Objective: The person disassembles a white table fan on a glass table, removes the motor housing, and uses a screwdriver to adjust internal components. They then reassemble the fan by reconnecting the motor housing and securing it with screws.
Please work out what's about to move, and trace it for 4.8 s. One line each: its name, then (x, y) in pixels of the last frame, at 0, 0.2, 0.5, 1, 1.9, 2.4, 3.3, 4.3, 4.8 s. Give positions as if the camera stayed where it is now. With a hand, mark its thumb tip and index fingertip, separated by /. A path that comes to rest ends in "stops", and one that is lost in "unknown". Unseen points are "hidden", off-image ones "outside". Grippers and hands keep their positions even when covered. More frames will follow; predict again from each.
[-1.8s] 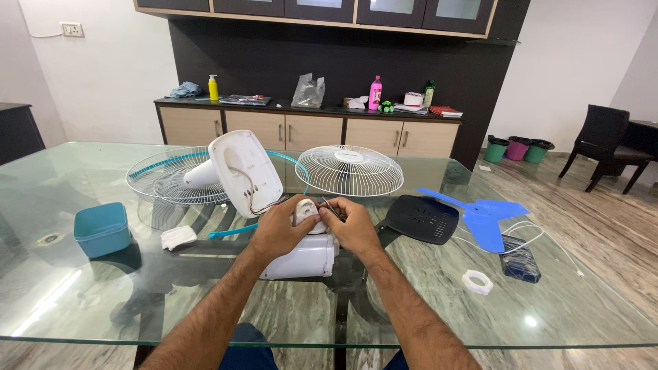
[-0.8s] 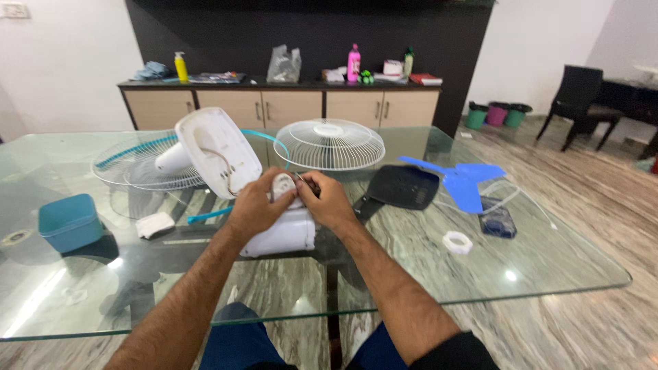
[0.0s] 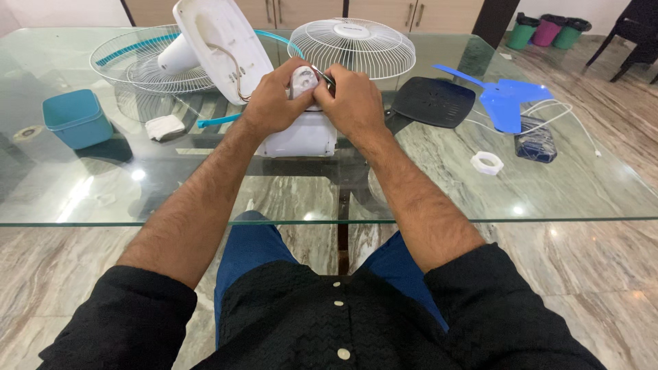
white fan motor housing: (299, 125) (299, 137) (297, 144) (287, 138) stops
green-handled screwdriver: (325, 79) (323, 90) (318, 92) (350, 91) (329, 110) (326, 112) (325, 109) stops
left hand: (313, 94)/(311, 74) (316, 103)/(315, 86) (311, 109)/(312, 92) (305, 108)/(303, 94) (309, 104)/(308, 89) stops
right hand: (318, 87)/(326, 83) (317, 98)/(329, 97) (316, 105)/(329, 104) (342, 92)/(338, 84) (320, 104)/(322, 94) (318, 102)/(321, 93) (317, 101)/(318, 93) (320, 99)/(319, 100) (318, 101)/(316, 103)

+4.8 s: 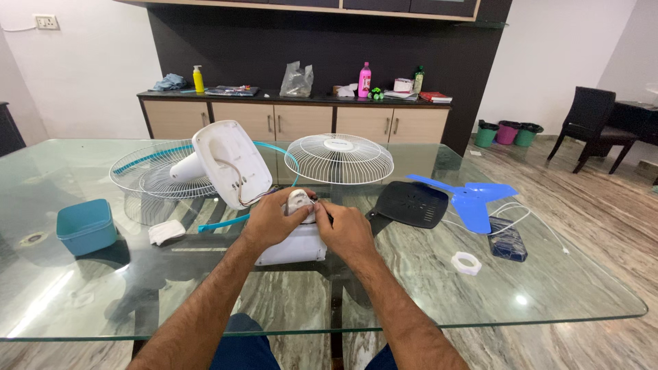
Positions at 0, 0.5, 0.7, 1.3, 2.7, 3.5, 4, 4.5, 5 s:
white fan motor housing: (292, 239) (297, 242) (295, 243) (293, 237) (293, 242) (292, 237) (292, 234) (285, 221) (291, 224)
green-handled screwdriver: (322, 210) (337, 207) (329, 203) (330, 203) (323, 207) (332, 197) (381, 219) (356, 226) (368, 232)
left hand: (312, 210)/(310, 197) (312, 209)/(309, 197) (311, 209)/(307, 198) (311, 209)/(308, 197) (309, 213)/(307, 197) (309, 213)/(306, 197) (296, 248)/(283, 196) (286, 253)/(269, 194) (290, 254)/(281, 200)
right hand: (319, 207)/(316, 207) (321, 207)/(326, 202) (315, 207)/(320, 203) (320, 205)/(322, 202) (316, 211)/(316, 200) (318, 200)/(314, 194) (372, 211)/(371, 216) (345, 225)/(350, 223) (363, 224)/(367, 217)

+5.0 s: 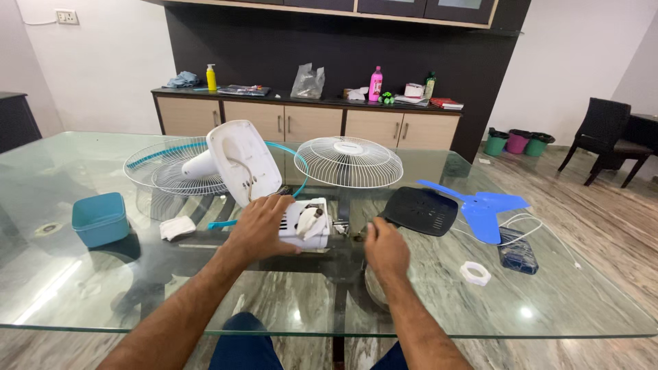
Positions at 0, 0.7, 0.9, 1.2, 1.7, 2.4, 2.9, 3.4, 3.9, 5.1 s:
white fan motor housing: (300, 226) (304, 228) (302, 227) (300, 228) (301, 231) (303, 228) (302, 222) (298, 213) (299, 217) (300, 218)
green-handled screwdriver: (378, 237) (399, 247) stops
left hand: (298, 256)/(291, 202) (301, 259)/(293, 209) (301, 258)/(293, 210) (301, 259)/(293, 210) (300, 260)/(293, 210) (298, 255)/(292, 204) (299, 249)/(292, 202) (298, 234)/(273, 202) (295, 233)/(287, 211) (263, 220)/(265, 219)
right hand: (371, 229)/(375, 222) (339, 233)/(344, 222) (326, 238)/(332, 222) (324, 233)/(326, 225) (324, 233)/(328, 222) (320, 218)/(321, 212) (366, 209)/(366, 206) (360, 227)/(363, 220) (348, 235)/(353, 226) (348, 235)/(353, 230)

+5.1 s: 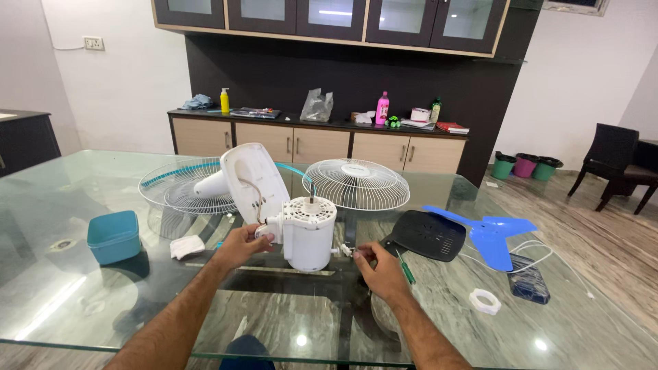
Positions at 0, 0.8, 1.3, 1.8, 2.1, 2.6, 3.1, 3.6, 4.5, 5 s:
white fan base: (253, 182) (253, 182) (253, 182) (257, 181) (253, 177) (237, 159) (241, 111) (237, 40) (422, 172) (402, 204)
black wired switch block: hidden hidden hidden hidden hidden hidden (254, 210) (281, 179) (385, 293) (385, 297)
left hand: (271, 235)/(273, 234) (299, 221)/(282, 186) (324, 243)/(302, 190) (258, 183)/(255, 188) (253, 202)/(245, 192) (212, 176)/(201, 151) (209, 136)/(211, 104) (200, 86)/(193, 35) (372, 204)/(361, 157) (323, 248)/(292, 201)
right hand: (355, 253)/(360, 247) (355, 251)/(360, 246) (354, 251)/(359, 246) (356, 250)/(361, 246) (355, 249)/(359, 246) (356, 251)/(361, 246) (362, 247)/(364, 244) (354, 190)/(355, 184) (431, 215)/(429, 201) (420, 240)/(415, 230)

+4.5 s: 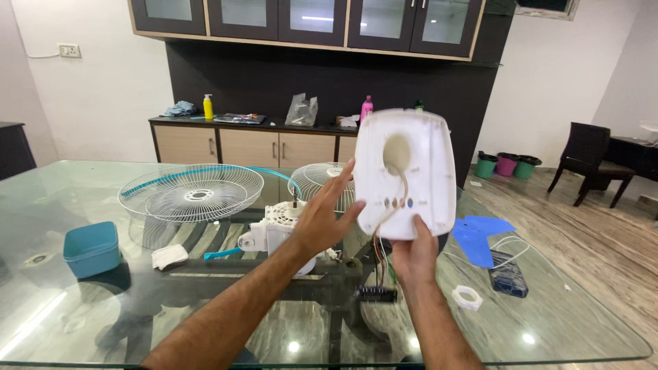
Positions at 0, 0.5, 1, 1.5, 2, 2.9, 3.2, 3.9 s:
white fan motor housing: (286, 231) (301, 233) (269, 218) stops
white fan base: (405, 175) (390, 206) (393, 196) (395, 196) (396, 195) (395, 194) (398, 195) (401, 201)
left hand: (360, 207)/(348, 162) (315, 251)/(284, 206) (282, 233)/(255, 195) (321, 257)/(328, 237) (323, 277)/(322, 263) (328, 284)/(328, 277) (340, 280)/(341, 270) (345, 259)/(351, 253)
right hand: (419, 217)/(416, 204) (410, 241)/(405, 232) (413, 229)/(405, 220) (414, 229)/(405, 219) (414, 230)/(406, 220) (414, 228)/(405, 218) (420, 225)/(407, 216) (425, 231)/(412, 222)

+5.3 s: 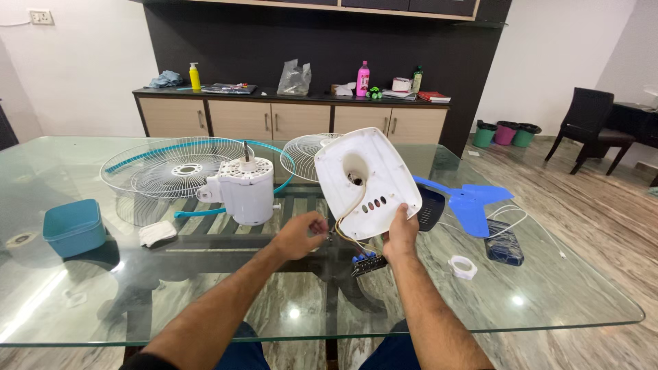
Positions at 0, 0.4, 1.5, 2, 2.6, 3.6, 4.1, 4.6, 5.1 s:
white fan base: (367, 183) (356, 190) (403, 184) (405, 183) (404, 180) (337, 194) (325, 211) (328, 206) (325, 202)
black wired switch block: (368, 264) (368, 264) (367, 263) (369, 264) (369, 262) (305, 251) (263, 244) (320, 232) (338, 220)
left hand: (325, 238)/(324, 231) (298, 230)/(302, 224) (303, 233)/(311, 228) (305, 240)/(318, 222) (315, 241)/(324, 219) (299, 234)/(299, 227) (275, 249)/(274, 242) (305, 237)/(305, 236) (332, 228)/(328, 230)
right hand: (403, 206)/(402, 199) (397, 202)/(394, 196) (426, 219)/(419, 208) (429, 220)/(421, 208) (430, 220)/(422, 209) (371, 209)/(366, 201) stops

